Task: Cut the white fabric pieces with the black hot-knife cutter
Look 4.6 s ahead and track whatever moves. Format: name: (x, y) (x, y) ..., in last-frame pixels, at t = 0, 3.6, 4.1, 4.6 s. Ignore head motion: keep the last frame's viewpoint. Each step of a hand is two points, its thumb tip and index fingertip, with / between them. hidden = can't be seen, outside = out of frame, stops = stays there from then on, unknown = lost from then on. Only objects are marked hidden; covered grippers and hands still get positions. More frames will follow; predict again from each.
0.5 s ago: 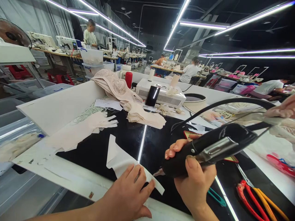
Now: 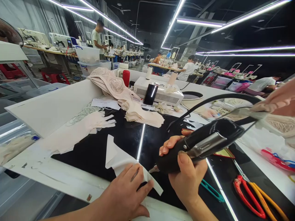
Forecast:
black hot-knife cutter: (199, 146) (167, 113) (197, 127) (211, 152)
white fabric piece: (127, 165) hidden (131, 164) (135, 173)
right hand: (178, 147)/(182, 136) (150, 127)/(165, 116) (179, 137)/(184, 129) (192, 153)/(194, 140)

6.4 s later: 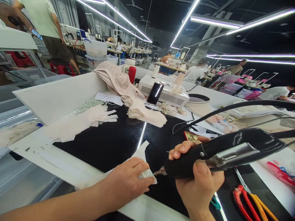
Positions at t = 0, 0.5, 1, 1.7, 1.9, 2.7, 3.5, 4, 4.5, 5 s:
black hot-knife cutter: (221, 155) (216, 149) (210, 148) (211, 149) (212, 151) (207, 148) (215, 155) (214, 154) (212, 155) (212, 155)
white fabric piece: (134, 169) (136, 171) (136, 173) (133, 182) (133, 184) (136, 185) (132, 186) (131, 185) (133, 184) (133, 184)
left hand: (149, 186)/(153, 180) (149, 187)/(153, 180) (150, 188)/(153, 177) (144, 185)/(146, 172) (144, 188)/(147, 173) (143, 192)/(148, 176) (134, 155)/(144, 162) (132, 163)/(143, 166) (132, 179)/(143, 171) (134, 182)/(144, 174)
right hand: (194, 155)/(200, 140) (189, 149)/(196, 138) (183, 147)/(191, 137) (184, 151)/(191, 137) (185, 155)/(193, 141) (179, 146)/(188, 136) (184, 156)/(191, 142) (183, 157)/(190, 141) stops

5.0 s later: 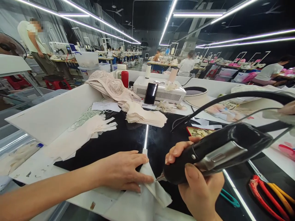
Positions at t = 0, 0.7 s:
black hot-knife cutter: (217, 153) (205, 143)
right hand: (186, 159)/(190, 142) (178, 146)/(184, 134)

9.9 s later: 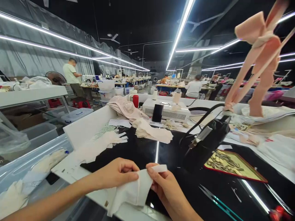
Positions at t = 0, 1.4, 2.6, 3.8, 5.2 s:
black hot-knife cutter: (206, 144) (235, 151) (190, 137) (192, 140) (193, 142)
white fabric piece: (134, 187) (142, 191) (137, 188) (133, 187) (133, 187)
left hand: (143, 177)/(140, 180) (161, 197)/(161, 203) (161, 190)/(163, 203) (163, 190)/(167, 197) (161, 190)/(166, 194)

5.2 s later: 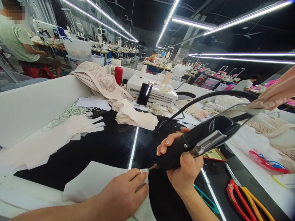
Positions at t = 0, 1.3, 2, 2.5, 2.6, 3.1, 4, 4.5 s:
black hot-knife cutter: (197, 143) (191, 143) (221, 155) (242, 180) (239, 179) (243, 183) (240, 178) (241, 179)
white fabric piece: (107, 187) (107, 186) (107, 181) (104, 174) (103, 172) stops
left hand: (141, 185)/(145, 186) (144, 184)/(146, 186) (138, 171)/(141, 167) (141, 186)/(150, 191) (142, 189)/(151, 194) (151, 190)/(150, 195) (148, 189)/(150, 193) (147, 188)/(150, 193)
right hand: (182, 149)/(182, 131) (175, 148)/(178, 131) (189, 159)/(194, 143) (210, 185)/(212, 160) (209, 187)/(210, 161) (211, 191)/(210, 165) (211, 183)/(212, 161) (207, 180)/(209, 157)

